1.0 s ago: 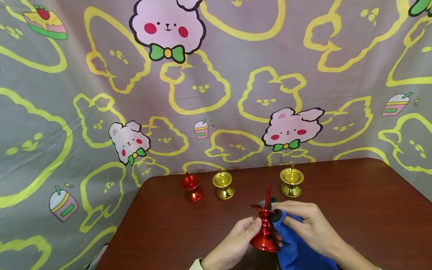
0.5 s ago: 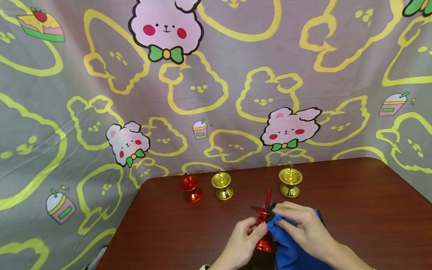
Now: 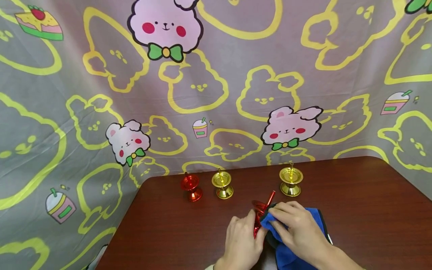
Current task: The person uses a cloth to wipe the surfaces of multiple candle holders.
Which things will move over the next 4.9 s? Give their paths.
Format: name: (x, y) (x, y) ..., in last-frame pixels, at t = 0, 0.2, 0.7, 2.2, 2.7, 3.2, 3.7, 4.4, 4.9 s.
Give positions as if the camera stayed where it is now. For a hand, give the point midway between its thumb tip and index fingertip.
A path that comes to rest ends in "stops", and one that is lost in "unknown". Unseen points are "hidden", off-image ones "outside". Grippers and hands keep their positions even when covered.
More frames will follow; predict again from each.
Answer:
red candle holder: (260, 216) (261, 210) (261, 205) (262, 229) (264, 235) (267, 238) (263, 234) (263, 234) (242, 216)
blue cloth with black trim: (296, 241) (296, 241) (290, 243) (300, 243) (300, 243) (299, 244) (297, 245) (295, 241) (305, 224)
left hand: (262, 222) (260, 219) (257, 219) (268, 227) (266, 232) (269, 233) (270, 235) (270, 236) (246, 215)
right hand: (268, 217) (264, 218) (263, 220) (270, 209) (270, 211) (269, 215) (267, 212) (274, 206) (305, 185)

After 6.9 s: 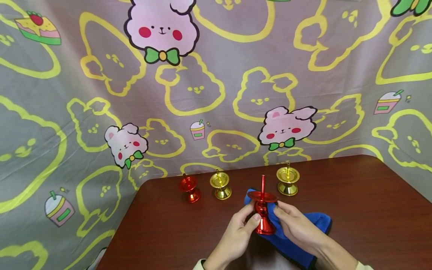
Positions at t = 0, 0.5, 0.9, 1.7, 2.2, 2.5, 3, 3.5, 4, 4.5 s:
red candle holder: (263, 211) (259, 209) (264, 201) (267, 218) (265, 216) (264, 214) (266, 202) (266, 207) (267, 200) (264, 199)
blue cloth with black trim: (294, 234) (296, 234) (298, 228) (292, 237) (292, 239) (292, 237) (278, 231) (282, 234) (298, 224) (280, 233)
left hand: (261, 207) (260, 209) (260, 205) (265, 221) (264, 221) (261, 217) (255, 215) (260, 221) (268, 218) (260, 210)
right hand: (265, 205) (261, 205) (263, 202) (270, 212) (265, 209) (263, 206) (270, 196) (269, 199) (271, 197) (267, 193)

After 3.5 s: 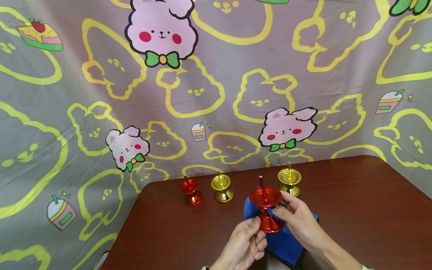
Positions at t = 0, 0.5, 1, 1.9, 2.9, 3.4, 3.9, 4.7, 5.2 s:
red candle holder: (267, 208) (268, 202) (265, 200) (262, 207) (263, 206) (263, 215) (263, 211) (262, 200) (266, 197)
blue cloth with black trim: (283, 236) (300, 226) (282, 235) (281, 240) (277, 234) (279, 243) (278, 242) (290, 223) (274, 232)
left hand: (261, 223) (269, 220) (261, 212) (263, 215) (256, 215) (259, 224) (262, 220) (265, 209) (256, 213)
right hand: (270, 200) (272, 199) (268, 195) (263, 201) (267, 200) (265, 208) (264, 205) (265, 199) (269, 195)

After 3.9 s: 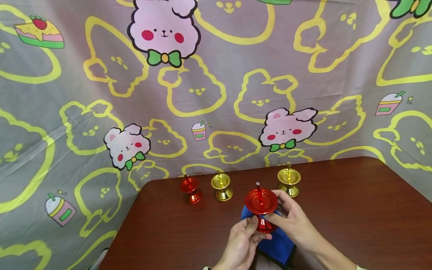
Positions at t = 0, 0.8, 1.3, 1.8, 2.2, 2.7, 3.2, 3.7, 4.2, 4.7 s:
red candle holder: (263, 210) (261, 199) (265, 196) (261, 207) (261, 204) (256, 199) (251, 192) (253, 185) stops
blue cloth with black trim: (277, 241) (289, 223) (273, 232) (274, 238) (273, 236) (279, 226) (320, 232) (372, 233) (381, 236) (378, 239)
left hand: (262, 219) (265, 209) (256, 212) (263, 208) (264, 209) (258, 202) (254, 194) (256, 185) stops
right hand: (264, 204) (265, 198) (269, 195) (265, 203) (267, 202) (289, 201) (338, 201) (394, 199) (406, 206) (403, 210)

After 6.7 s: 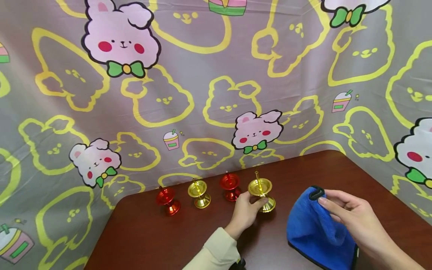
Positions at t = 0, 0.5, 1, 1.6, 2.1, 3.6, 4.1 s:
gold candle holder: (262, 195) (255, 222) (257, 226) (252, 225) (254, 227) (246, 215) (247, 228)
blue cloth with black trim: (319, 230) (287, 228) (286, 234) (284, 235) (284, 236) (283, 240) (274, 234)
left hand: (267, 198) (259, 222) (262, 223) (258, 224) (259, 226) (251, 215) (257, 233)
right hand: (319, 197) (277, 192) (263, 201) (262, 211) (261, 218) (247, 206) (251, 212)

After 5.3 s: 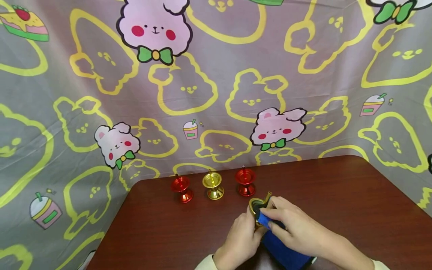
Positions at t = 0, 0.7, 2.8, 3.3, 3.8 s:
gold candle holder: (257, 212) (246, 204) (239, 225) (243, 206) (252, 206)
blue cloth with black trim: (283, 246) (283, 244) (299, 196) (289, 202) (279, 213)
left hand: (266, 219) (252, 211) (253, 233) (251, 211) (256, 209)
right hand: (261, 218) (254, 210) (299, 157) (287, 182) (272, 199)

